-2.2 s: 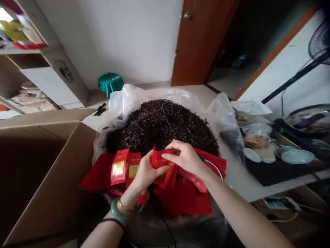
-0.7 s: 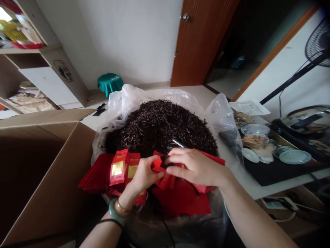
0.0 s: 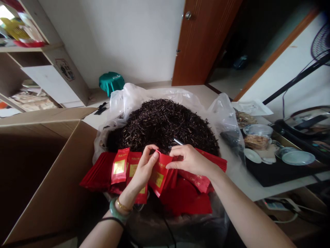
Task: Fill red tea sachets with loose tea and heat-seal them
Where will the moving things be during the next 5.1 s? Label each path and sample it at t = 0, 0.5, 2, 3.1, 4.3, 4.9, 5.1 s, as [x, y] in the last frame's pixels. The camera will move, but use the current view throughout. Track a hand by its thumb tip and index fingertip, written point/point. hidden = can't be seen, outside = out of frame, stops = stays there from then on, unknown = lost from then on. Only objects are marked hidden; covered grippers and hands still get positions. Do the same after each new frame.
red tea sachet with gold label: [159, 174] [158, 169] [165, 171] [160, 168] [165, 175] stops
black handheld heat sealer: [179, 144] [179, 144] [179, 144] [181, 147] [172, 156] [175, 154] [176, 152]
left hand: [158, 152]/[157, 151] [160, 153]/[157, 157] [165, 159]/[159, 161] [167, 161]/[167, 157] [177, 176]/[174, 169] [177, 184]/[176, 172] [177, 182]/[176, 170]
right hand: [164, 166]/[172, 167] [163, 184]/[176, 187] [163, 157]/[162, 158] [182, 153]/[182, 148] [171, 161]/[164, 155] [174, 159]/[168, 151] [175, 159]/[169, 149]

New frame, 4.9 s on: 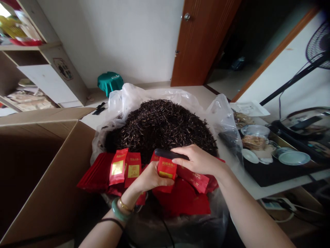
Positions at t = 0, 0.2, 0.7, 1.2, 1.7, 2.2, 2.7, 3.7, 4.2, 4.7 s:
red tea sachet with gold label: [166, 174] [165, 174] [164, 173] [160, 172] [164, 178] [144, 168] [147, 172] hidden hidden hidden
black handheld heat sealer: [173, 155] [174, 153] [174, 155] [178, 140] [179, 145] [186, 145] [194, 150] stops
red tea sachet with gold label: hidden hidden hidden hidden hidden hidden hidden hidden [171, 182] [171, 196]
left hand: [175, 185]/[174, 172] [175, 183]/[175, 171] [174, 183]/[173, 172] [165, 159]/[162, 160] [164, 155]/[167, 163] [146, 146]/[145, 155] [144, 151]/[146, 144] [160, 158]/[162, 148] [165, 164]/[164, 152] [159, 153]/[156, 147]
right hand: [173, 159]/[166, 151] [174, 159]/[168, 149] [173, 160]/[166, 153] [173, 151]/[173, 135] [167, 156]/[168, 144] [186, 152]/[186, 142] [172, 173]/[168, 164] [172, 155]/[170, 158] [165, 179]/[158, 164] [166, 189]/[155, 169]

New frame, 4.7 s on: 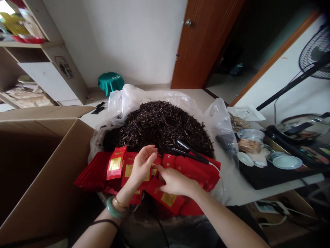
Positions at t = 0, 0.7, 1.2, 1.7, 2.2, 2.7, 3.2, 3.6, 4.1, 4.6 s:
red tea sachet with gold label: [168, 196] [161, 166] [162, 166] [163, 166] [162, 167] [162, 167] [162, 166] [160, 164] [160, 171] [165, 173]
left hand: [157, 153]/[154, 147] [163, 158]/[162, 165] [164, 158]/[165, 162] [161, 162]/[162, 169] [161, 161]/[159, 170] [163, 159]/[164, 162] [159, 160]/[162, 165] [158, 156]/[164, 155] [159, 160]/[160, 163] [163, 165]/[164, 169]
right hand: [162, 189]/[152, 169] [167, 156]/[166, 142] [169, 155]/[168, 145] [166, 152]/[170, 149] [169, 152]/[168, 146] [170, 154]/[165, 145] [167, 157]/[169, 165] [168, 159]/[166, 163] [164, 170]/[166, 175] [163, 182]/[170, 188]

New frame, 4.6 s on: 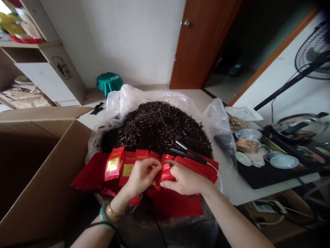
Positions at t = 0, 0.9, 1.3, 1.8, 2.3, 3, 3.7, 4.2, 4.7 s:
red tea sachet with gold label: [162, 174] [162, 168] [164, 167] [162, 164] [158, 163] [150, 156] [148, 155] [149, 156] [148, 157]
pinch of dark tea leaves: hidden hidden hidden hidden hidden hidden hidden [166, 126] [151, 142]
left hand: [160, 166]/[161, 169] [166, 172]/[165, 154] [164, 172]/[165, 154] [165, 172]/[170, 162] [157, 168]/[162, 166] [152, 162]/[151, 157] [152, 159]/[147, 154] [154, 160]/[146, 153] [151, 158]/[144, 150]
right hand: [161, 182]/[168, 189] [167, 159]/[157, 165] [162, 165]/[155, 171] [170, 157]/[153, 172] [174, 156]/[156, 168] [164, 149]/[156, 138] [160, 141]/[156, 140] [162, 132]/[161, 127] [149, 147]/[145, 144]

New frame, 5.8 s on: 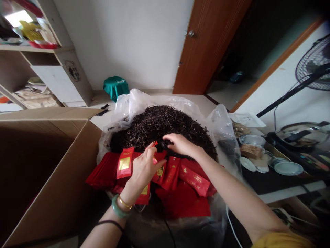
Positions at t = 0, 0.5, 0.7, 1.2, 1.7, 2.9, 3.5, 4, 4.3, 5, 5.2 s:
red tea sachet with gold label: [159, 156] [159, 156] [159, 155] [159, 156] [160, 156] [161, 159] [171, 160] [171, 160] [171, 159] stops
left hand: [162, 159]/[155, 151] [161, 159]/[156, 151] [161, 159]/[156, 151] [162, 158]/[156, 151] [162, 158]/[156, 151] [159, 159]/[158, 153] [159, 165]/[163, 152] [167, 165]/[165, 153] [168, 166]/[165, 153] [169, 167]/[164, 153] [163, 164]/[160, 152]
right hand: [169, 146]/[161, 141] [167, 153]/[164, 150] [168, 141]/[165, 138] [162, 146]/[157, 143] [163, 146]/[155, 149] [162, 162]/[164, 160] [172, 173]/[168, 164] [172, 167]/[175, 168] [174, 164]/[174, 156] [176, 160]/[173, 153] [170, 164]/[168, 154]

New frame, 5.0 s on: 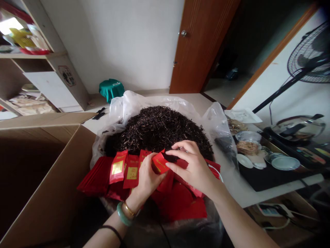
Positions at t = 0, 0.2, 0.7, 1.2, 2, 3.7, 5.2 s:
black handheld heat sealer: [190, 155] [190, 155] [190, 155] [190, 155] [190, 155] hidden [169, 157]
red tea sachet with gold label: [161, 163] [161, 162] [157, 162] [156, 162] [162, 175] [157, 175] [160, 177]
left hand: [163, 168]/[157, 155] [157, 166]/[153, 154] [157, 165]/[152, 154] [157, 165]/[150, 154] [160, 161]/[157, 164] [166, 168]/[165, 165] [171, 181]/[167, 167]
right hand: [166, 162]/[164, 154] [160, 167]/[159, 156] [162, 162]/[160, 161] [162, 162]/[160, 158] [162, 159]/[161, 161] unknown

